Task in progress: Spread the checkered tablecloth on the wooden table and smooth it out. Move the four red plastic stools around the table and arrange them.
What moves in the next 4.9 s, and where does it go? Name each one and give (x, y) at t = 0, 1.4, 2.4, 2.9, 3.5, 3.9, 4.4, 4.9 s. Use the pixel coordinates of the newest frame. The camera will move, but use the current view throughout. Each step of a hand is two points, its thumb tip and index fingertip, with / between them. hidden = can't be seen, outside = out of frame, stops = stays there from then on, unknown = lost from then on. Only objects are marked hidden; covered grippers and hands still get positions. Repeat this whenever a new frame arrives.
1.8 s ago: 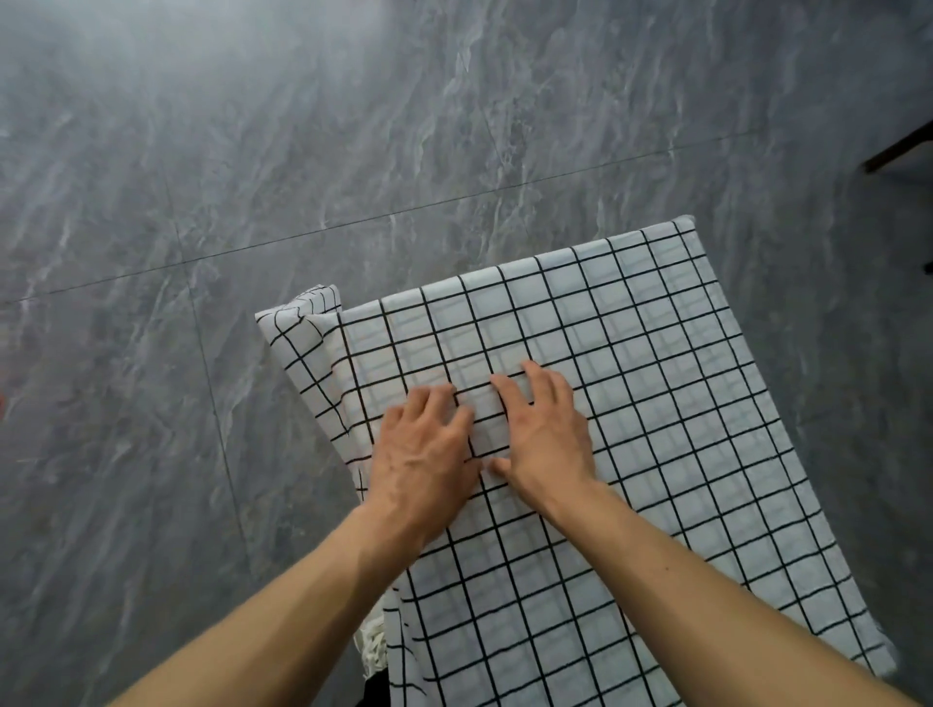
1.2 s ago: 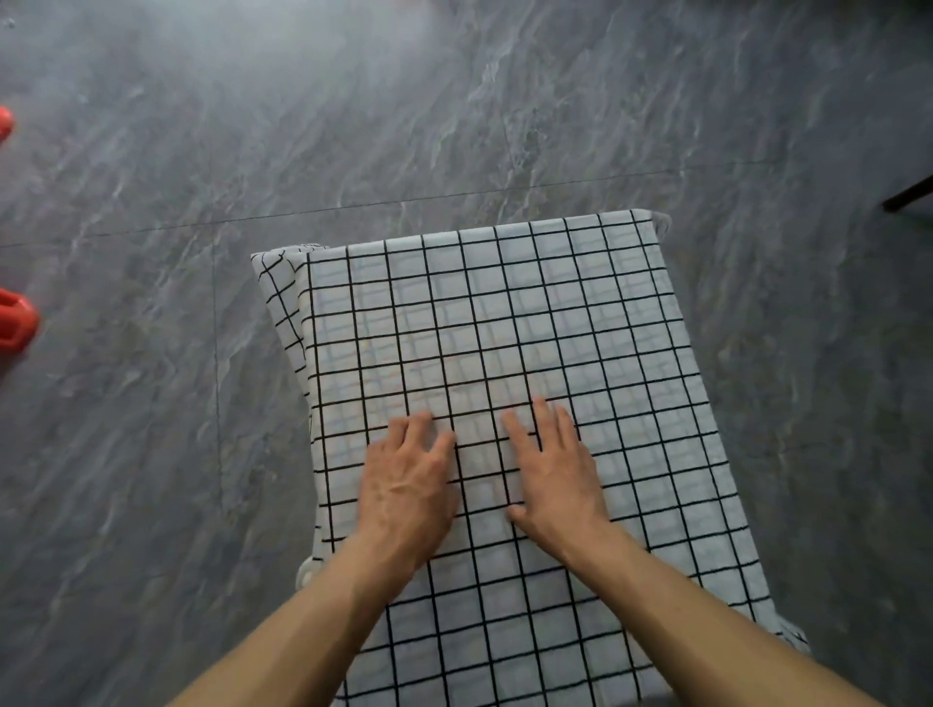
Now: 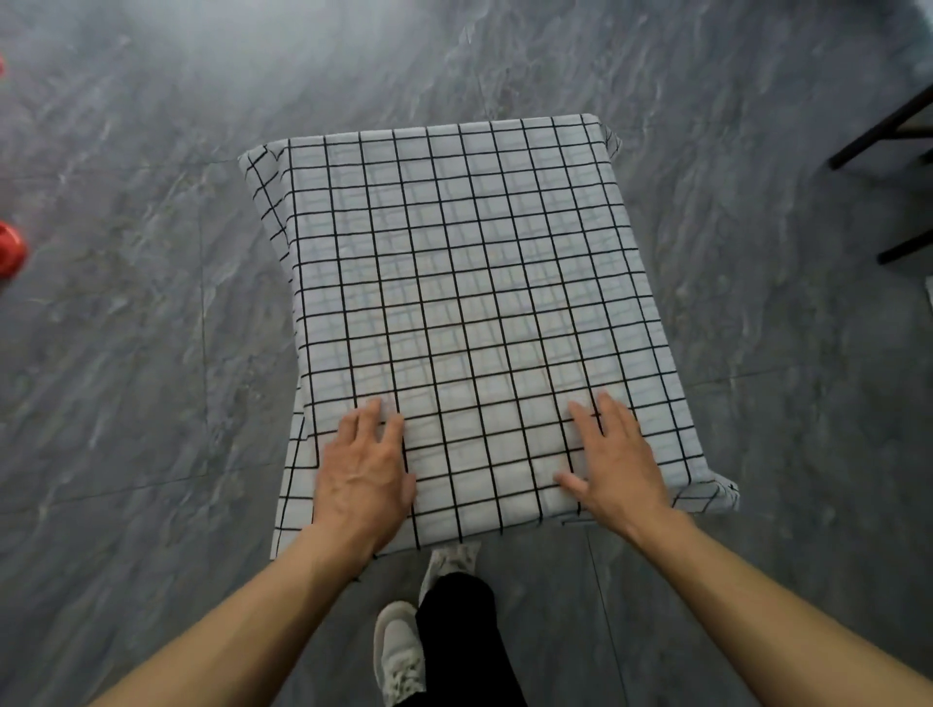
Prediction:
left hand: (416, 473)/(401, 412) (580, 466)/(541, 401) unknown
right hand: (549, 471)/(574, 395) (684, 489)/(705, 415) unknown

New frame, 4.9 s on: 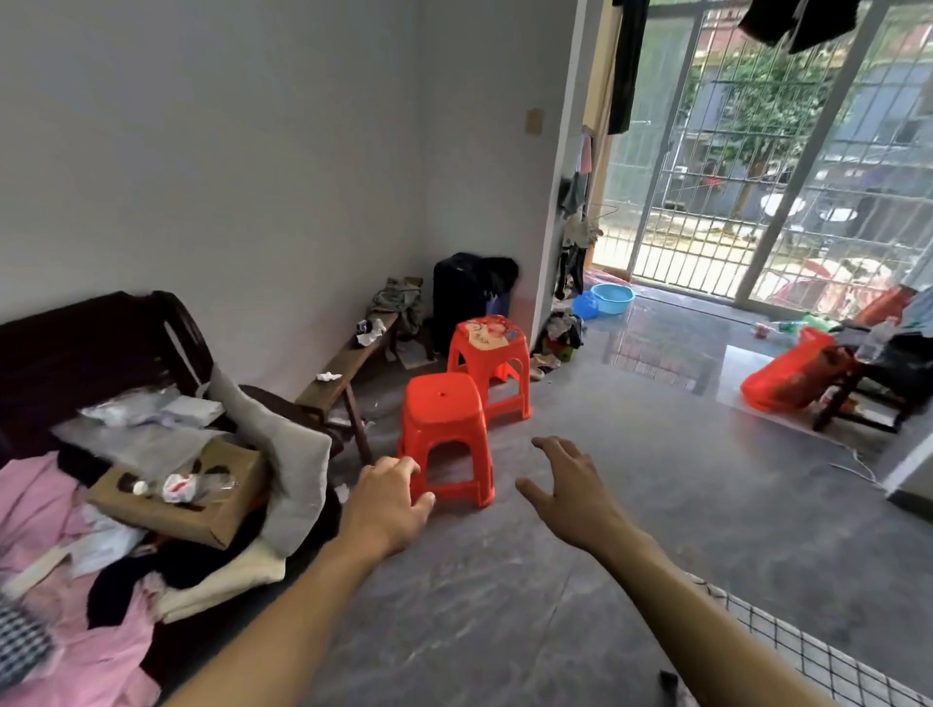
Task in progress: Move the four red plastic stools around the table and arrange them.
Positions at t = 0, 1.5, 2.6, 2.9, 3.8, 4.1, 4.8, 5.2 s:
plain red plastic stool: (445, 430) (445, 430) (446, 427) (465, 415) (627, 371) (693, 379) (826, 435) (873, 485)
left hand: (435, 493)/(418, 472) (423, 328)/(415, 329) (431, 397)/(422, 379) (449, 379)/(444, 362) (612, 323)/(624, 305) (679, 327)/(701, 308) (821, 378)/(861, 363) (869, 429)/(909, 419)
right hand: (517, 476)/(535, 437) (468, 328)/(476, 322) (452, 399)/(466, 378) (469, 385)/(490, 369) (633, 336)/(682, 339) (697, 344)/(758, 353) (838, 397)/(912, 423) (893, 455)/outside

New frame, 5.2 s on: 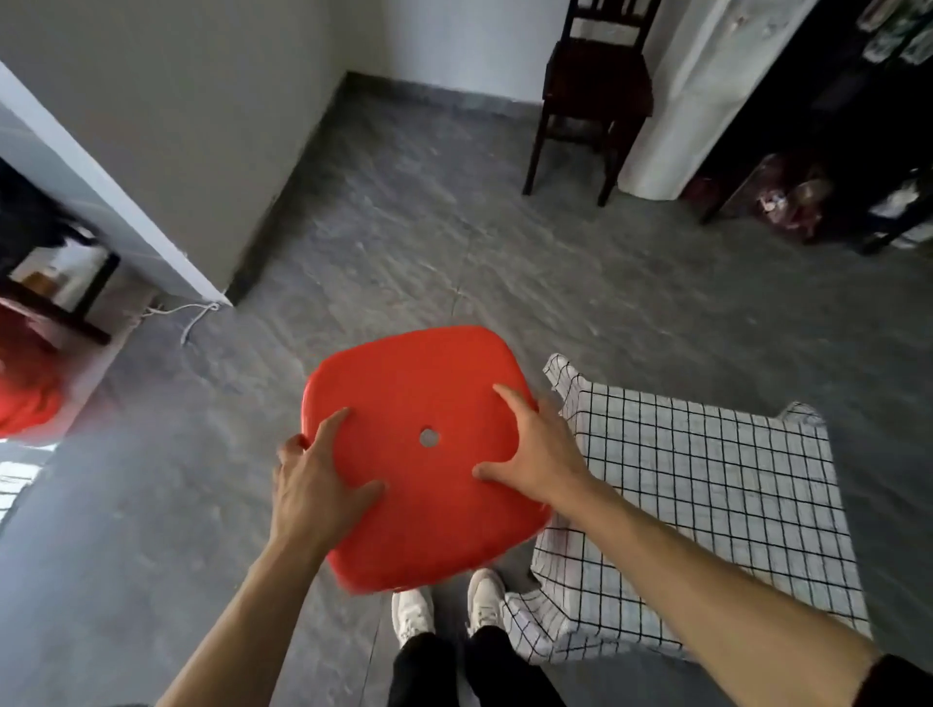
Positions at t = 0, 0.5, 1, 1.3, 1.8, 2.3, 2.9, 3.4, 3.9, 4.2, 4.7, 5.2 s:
plain red plastic stool: (429, 452) (455, 446) (473, 449) (470, 446) (484, 464) stops
left hand: (387, 485)/(346, 405) (423, 455)/(399, 404) (442, 453)/(424, 408) (437, 438)/(421, 404) (366, 416)/(334, 382) outside unknown
right hand: (466, 474)/(497, 380) (475, 450)/(496, 392) (490, 450)/(512, 401) (492, 439)/(510, 400) (448, 413)/(461, 351) outside/(152, 573) unknown

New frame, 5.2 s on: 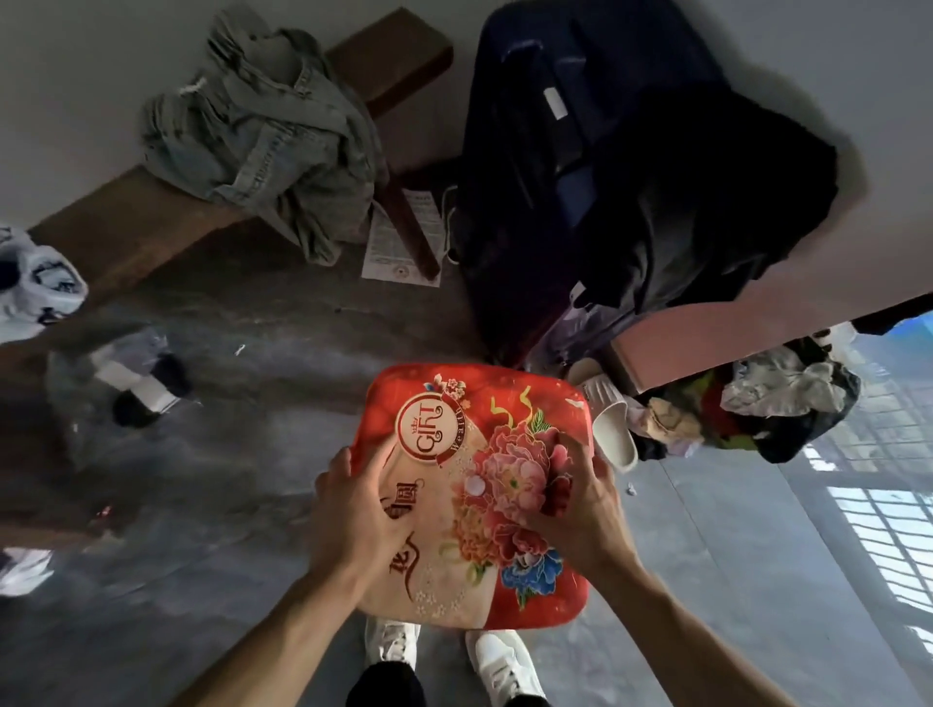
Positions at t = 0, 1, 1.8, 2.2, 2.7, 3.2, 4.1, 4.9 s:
red stool with floral seat: (474, 496) outside hidden hidden hidden outside outside outside

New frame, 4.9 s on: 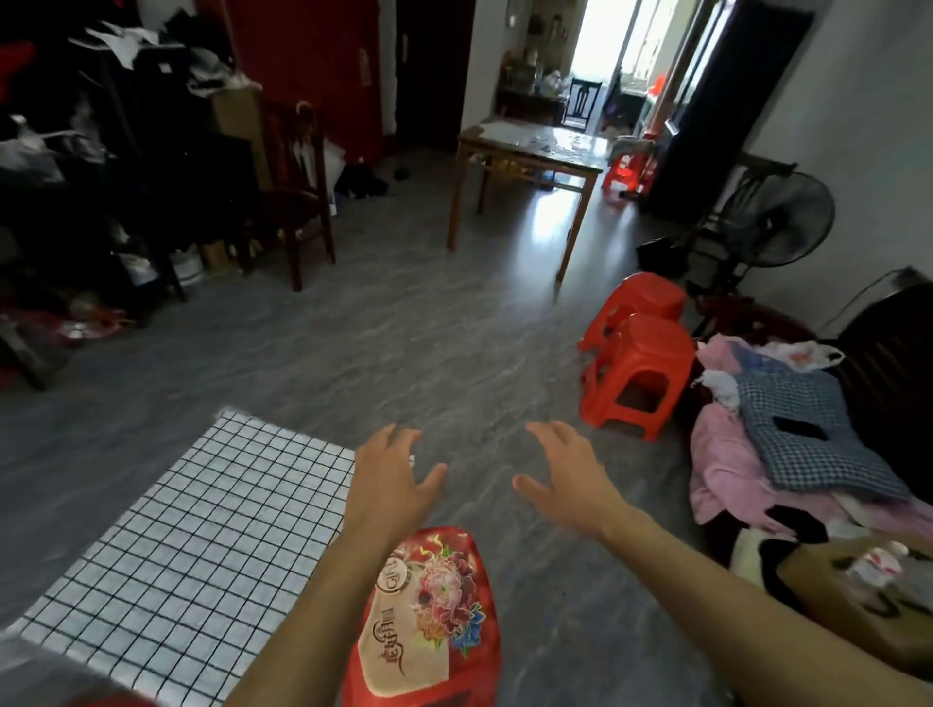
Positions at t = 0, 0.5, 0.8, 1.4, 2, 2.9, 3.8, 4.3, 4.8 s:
left hand: (442, 462)/(418, 430) (567, 464)/(541, 431) (715, 461)/(674, 436) (773, 397)/(747, 378) (731, 308)/(706, 305) (716, 263)/(695, 269) (669, 290)/(656, 287) (652, 336)/(639, 318) (644, 318)/(624, 302)
right hand: (511, 476)/(531, 423) (654, 467)/(667, 423) (789, 459)/(787, 426) (826, 409)/(838, 379) (773, 328)/(783, 315) (740, 282)/(747, 277) (696, 296)/(700, 295) (672, 342)/(679, 327) (660, 318)/(661, 299)

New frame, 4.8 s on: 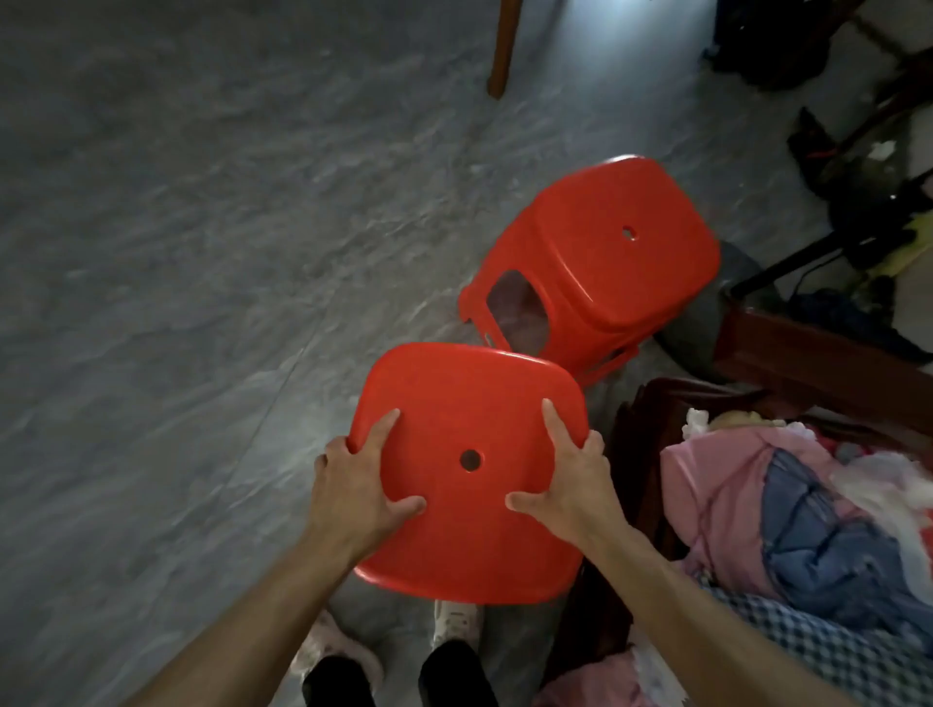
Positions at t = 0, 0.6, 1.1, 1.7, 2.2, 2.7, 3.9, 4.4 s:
plain red plastic stool: (469, 469) outside outside hidden hidden hidden outside outside
right hand: (502, 499)/(552, 394) outside unknown

